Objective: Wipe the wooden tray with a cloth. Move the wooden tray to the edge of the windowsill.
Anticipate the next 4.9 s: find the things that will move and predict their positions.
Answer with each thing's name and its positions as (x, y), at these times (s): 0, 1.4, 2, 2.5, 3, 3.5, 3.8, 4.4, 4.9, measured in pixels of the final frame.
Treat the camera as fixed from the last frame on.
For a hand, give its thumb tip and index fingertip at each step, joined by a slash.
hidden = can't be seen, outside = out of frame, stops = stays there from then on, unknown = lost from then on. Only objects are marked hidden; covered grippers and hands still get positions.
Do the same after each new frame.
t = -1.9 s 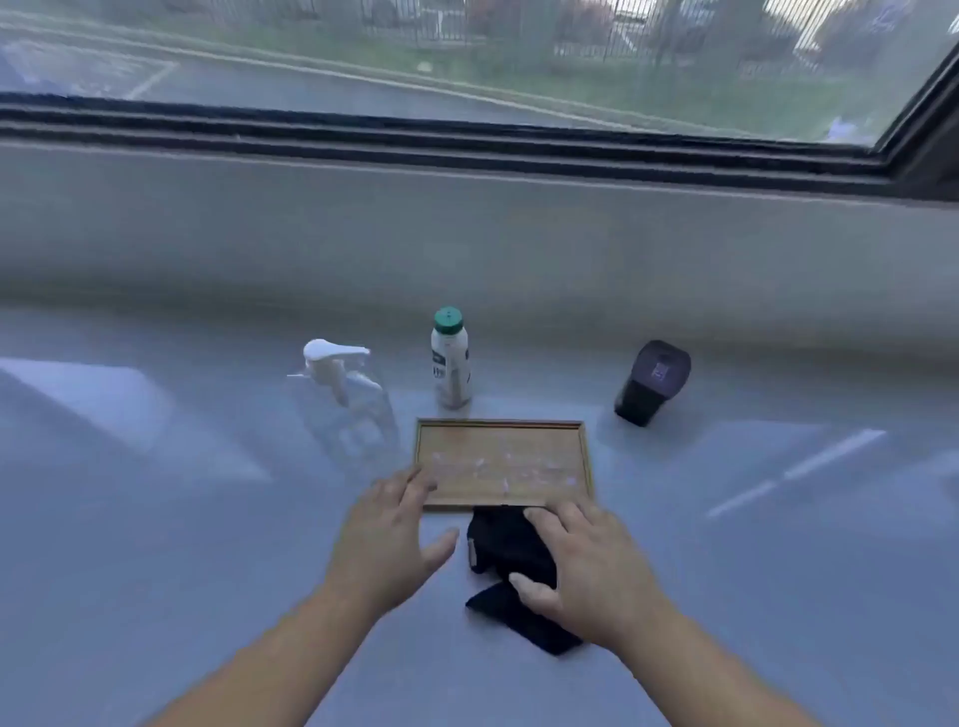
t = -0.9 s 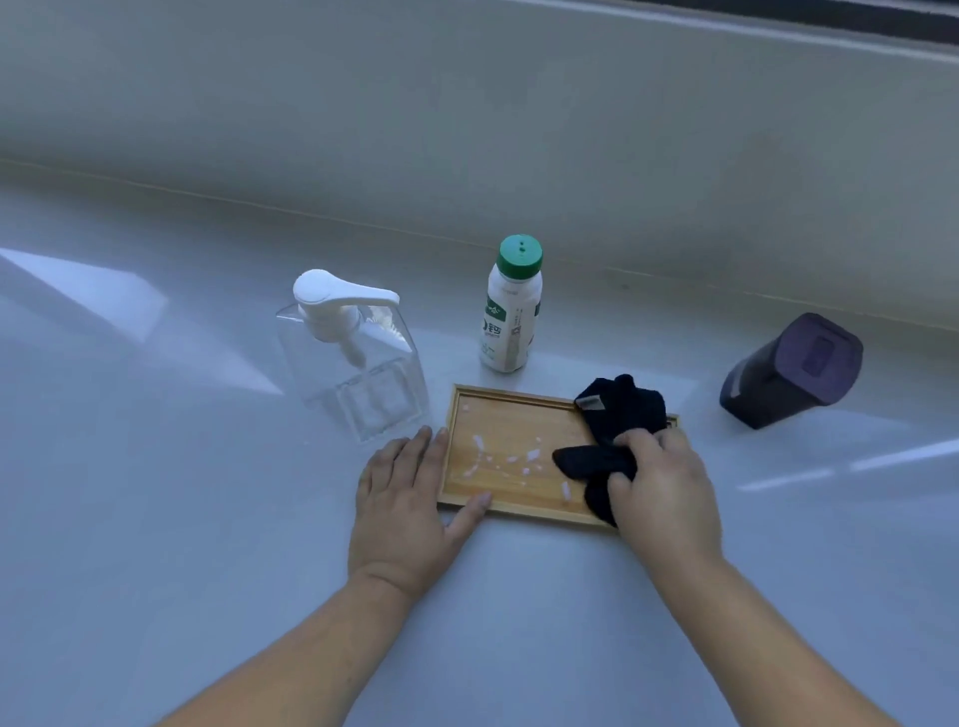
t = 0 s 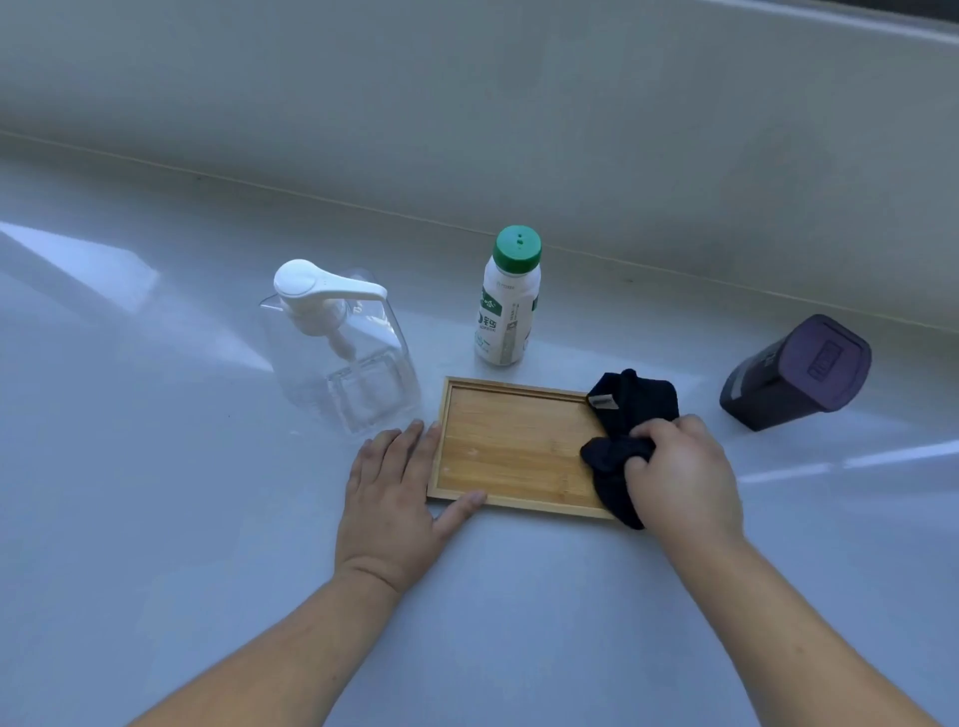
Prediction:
black cloth: (623, 432) (448, 412) (612, 441) (540, 504) (531, 670) stops
wooden tray: (544, 450) (544, 450) (544, 450) (544, 450) (559, 455) (556, 461) (556, 465) (720, 512) (937, 554)
left hand: (475, 488)/(427, 431) (463, 493)/(430, 436) (482, 490)/(431, 427) (477, 492)/(434, 426) (470, 470)/(439, 425) (489, 408)/(456, 419) (481, 428)/(462, 428) (627, 485)/(618, 475) (928, 523)/(914, 519)
right hand: (648, 463)/(635, 437) (468, 457)/(466, 438) (648, 474)/(637, 460) (585, 546)/(571, 532) (571, 696)/(551, 636) (733, 434)/(695, 465) (728, 441)/(680, 483) outside/(906, 557) outside

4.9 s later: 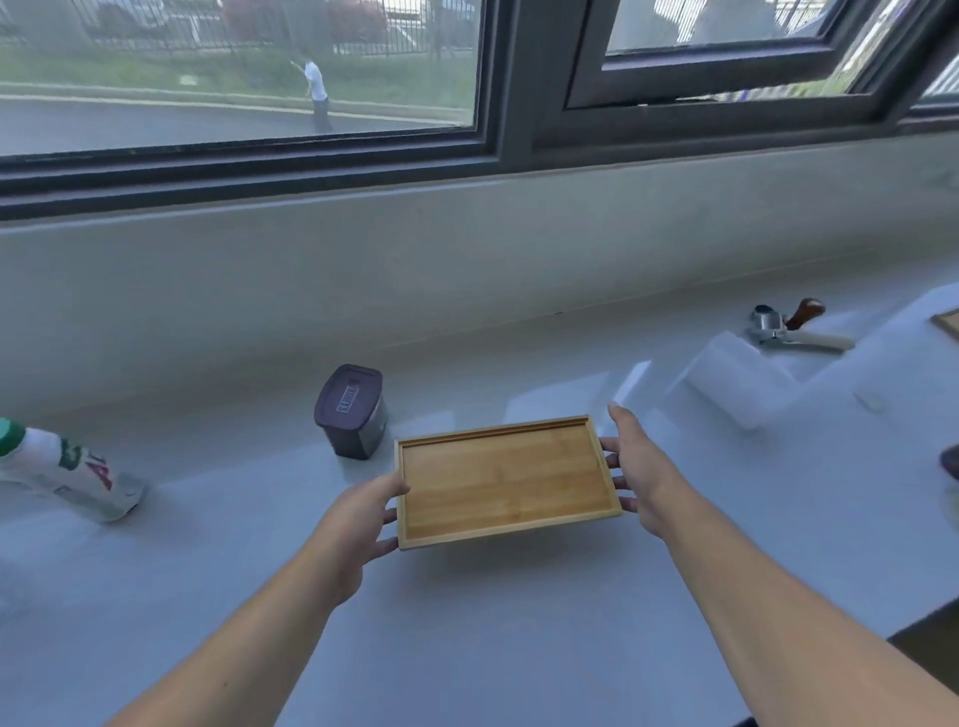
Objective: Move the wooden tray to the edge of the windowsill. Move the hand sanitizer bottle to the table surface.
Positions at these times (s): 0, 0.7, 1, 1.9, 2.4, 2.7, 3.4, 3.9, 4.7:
wooden tray: (505, 481) (534, 408) (518, 387) (504, 367) (496, 350) stops
left hand: (401, 480)/(415, 478) (465, 396)/(468, 400) (456, 373)/(458, 380) (452, 338)/(450, 359) (490, 346)/(453, 330) (442, 388)/(388, 338) outside outside outside
right hand: (611, 403)/(580, 446) (625, 326)/(601, 365) (604, 298)/(583, 344) (572, 279)/(569, 322) (564, 345)/(579, 323) (482, 395)/(502, 328) outside outside/(16, 562) outside

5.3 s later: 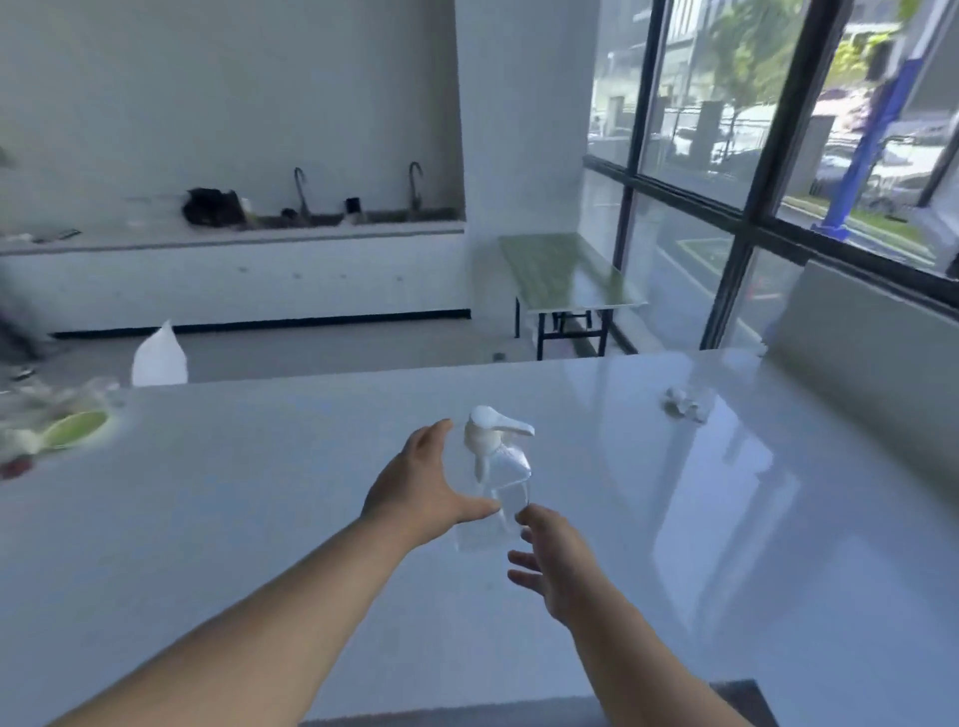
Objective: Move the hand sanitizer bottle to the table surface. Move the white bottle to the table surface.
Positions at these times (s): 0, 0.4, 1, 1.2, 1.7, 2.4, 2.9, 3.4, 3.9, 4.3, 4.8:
clear pump sanitizer bottle: (493, 480) (294, 466) (269, 473) (269, 478) stops
left hand: (505, 504)/(452, 413) (297, 475)/(241, 419) (275, 473)/(227, 441) (277, 478)/(230, 448) (251, 513)/(233, 506) (660, 692)/(644, 579) outside outside outside outside outside
right hand: (518, 521)/(516, 516) (323, 490)/(325, 492) (295, 487)/(293, 494) (296, 493)/(303, 494) (334, 491)/(359, 482) outside unknown

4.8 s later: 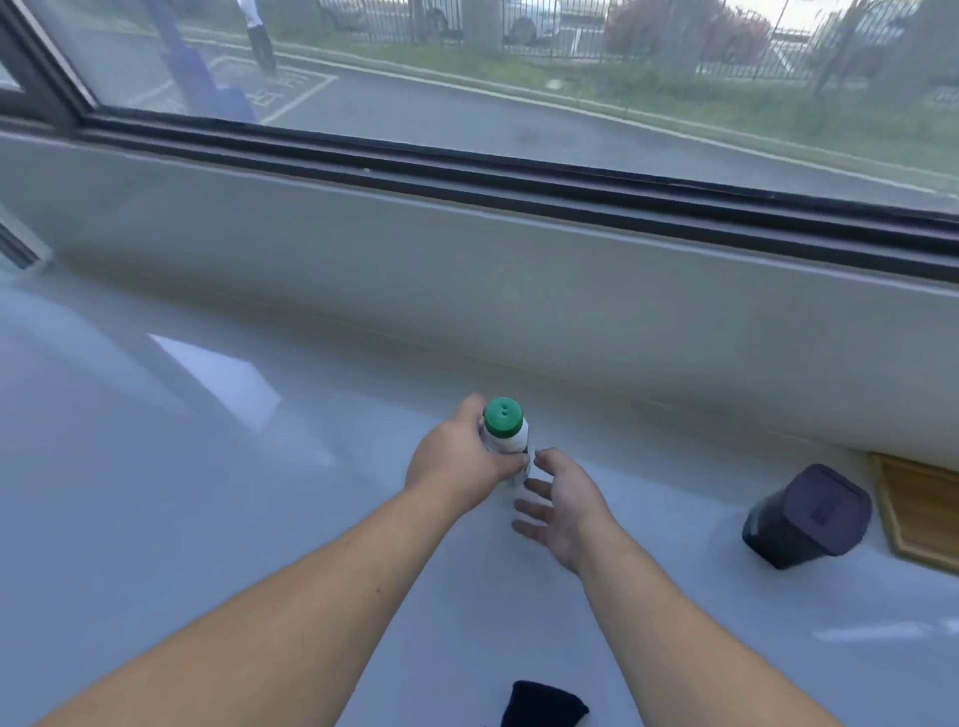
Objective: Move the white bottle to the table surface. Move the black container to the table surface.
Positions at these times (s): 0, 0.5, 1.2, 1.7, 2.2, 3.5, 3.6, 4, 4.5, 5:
white bottle with green cap: (505, 438) (12, 639) hidden hidden outside hidden hidden hidden hidden hidden
left hand: (525, 454)/(494, 423) outside unknown
right hand: (533, 458)/(525, 466) (65, 654)/(100, 642) unknown

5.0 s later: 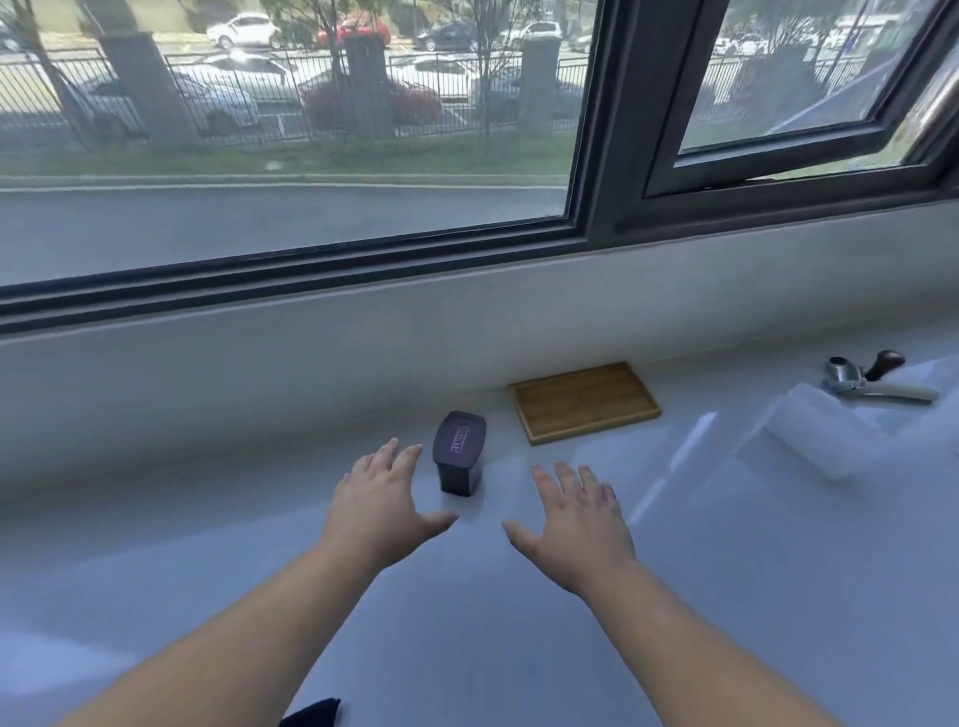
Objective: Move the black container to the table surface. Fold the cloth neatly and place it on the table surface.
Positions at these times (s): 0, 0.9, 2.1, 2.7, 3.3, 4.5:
black container with purple lid: (458, 453) (433, 460) hidden hidden hidden hidden
left hand: (458, 506)/(414, 437) (446, 473)/(416, 434) unknown
right hand: (510, 518)/(539, 463) (454, 482)/(443, 485) unknown

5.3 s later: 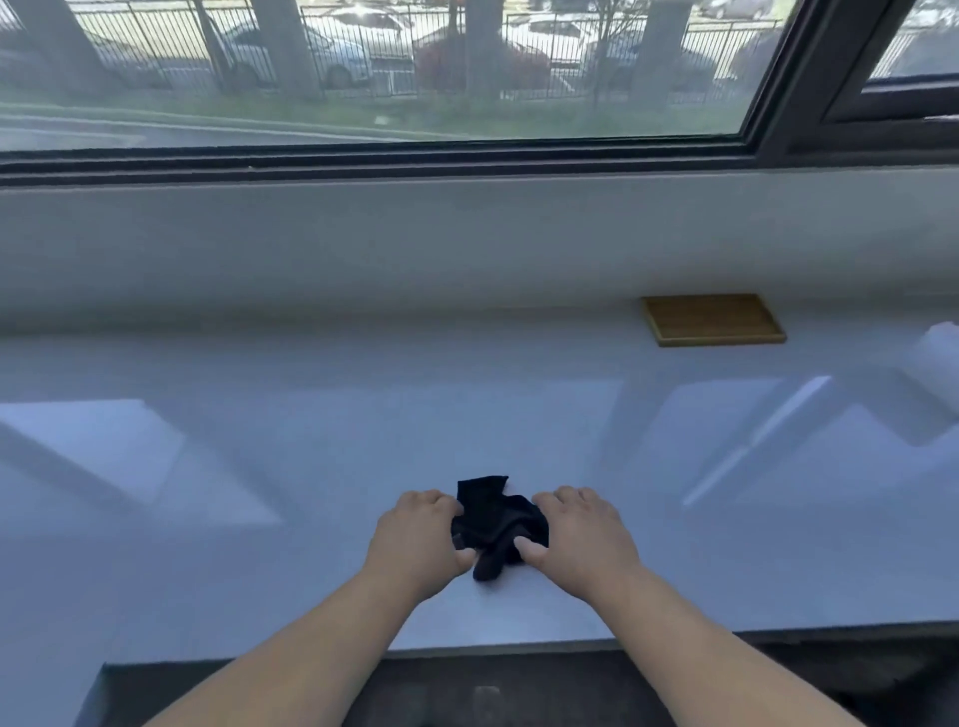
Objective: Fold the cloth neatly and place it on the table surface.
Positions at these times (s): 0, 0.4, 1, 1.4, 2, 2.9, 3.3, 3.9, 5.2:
black cloth: (496, 525) (486, 516) (475, 458) (533, 361) (534, 368) (496, 362) (508, 354) (501, 343) (521, 369)
left hand: (471, 543)/(460, 505) (454, 518)/(456, 515) (490, 359)/(482, 366) (520, 345)/(486, 359) (512, 345)/(525, 358) (463, 314)/(467, 324) (487, 276)/(491, 284) (426, 337)/(417, 331) (520, 312)/(519, 323)
right hand: (520, 537)/(539, 508) (493, 533)/(510, 516) (505, 421)/(508, 439) (559, 308)/(534, 312) (558, 330)/(529, 317) (561, 358)/(549, 343) (548, 374)/(526, 380) (582, 332)/(573, 310) (513, 329)/(519, 328)

